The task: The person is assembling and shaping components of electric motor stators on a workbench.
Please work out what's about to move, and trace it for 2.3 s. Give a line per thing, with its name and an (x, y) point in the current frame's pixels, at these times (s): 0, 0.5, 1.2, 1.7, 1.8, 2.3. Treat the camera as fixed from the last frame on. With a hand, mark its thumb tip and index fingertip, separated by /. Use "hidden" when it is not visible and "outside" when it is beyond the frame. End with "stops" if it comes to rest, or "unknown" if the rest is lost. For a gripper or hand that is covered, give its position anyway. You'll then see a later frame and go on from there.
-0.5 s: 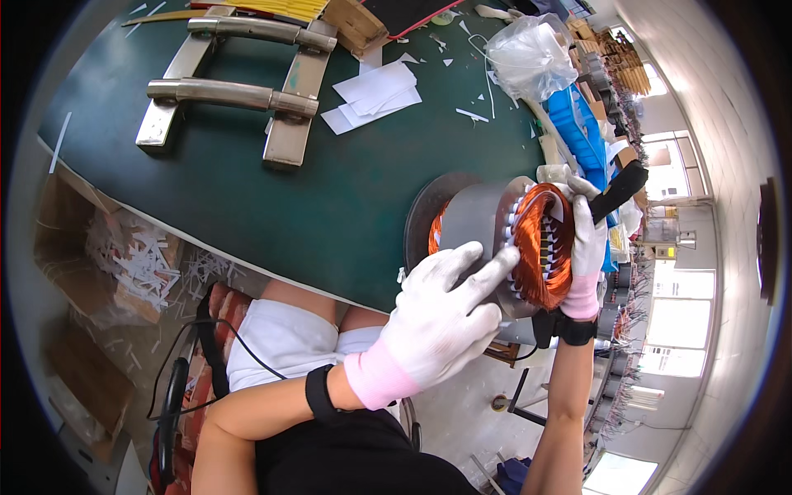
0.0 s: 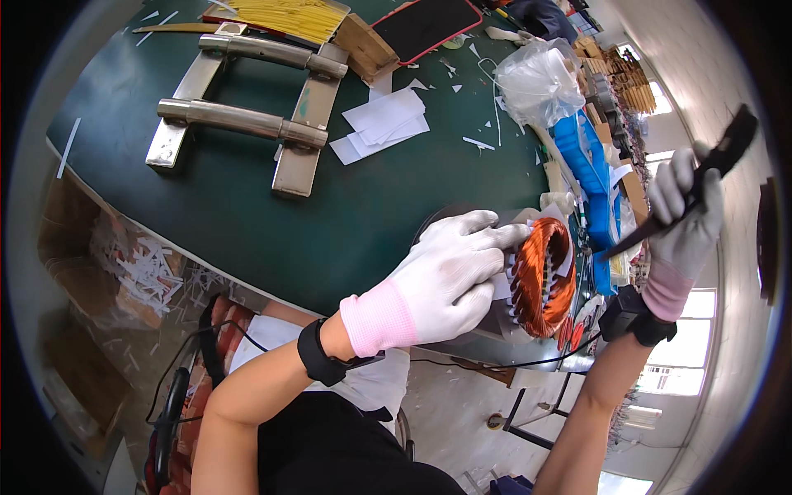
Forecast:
stator with copper windings: (520, 275) (507, 262) (503, 258) (506, 268) (509, 270) (498, 269)
black-handled flat metal tool: (687, 192) (611, 117) (585, 118) (591, 130) (617, 147) (660, 252)
small white insulation paper: (500, 286) (505, 312) (529, 321) (547, 343) (553, 348) (539, 346)
left hand: (474, 283)/(486, 280) (466, 313)/(470, 306) (489, 324)/(494, 312) (505, 348)/(523, 336) (502, 350)/(518, 335) (508, 354)/(511, 338)
right hand: (708, 169)/(686, 138) (641, 102)/(604, 54) (600, 137)/(582, 129) (582, 251)/(575, 235) (565, 274)/(570, 249) (589, 284)/(576, 266)

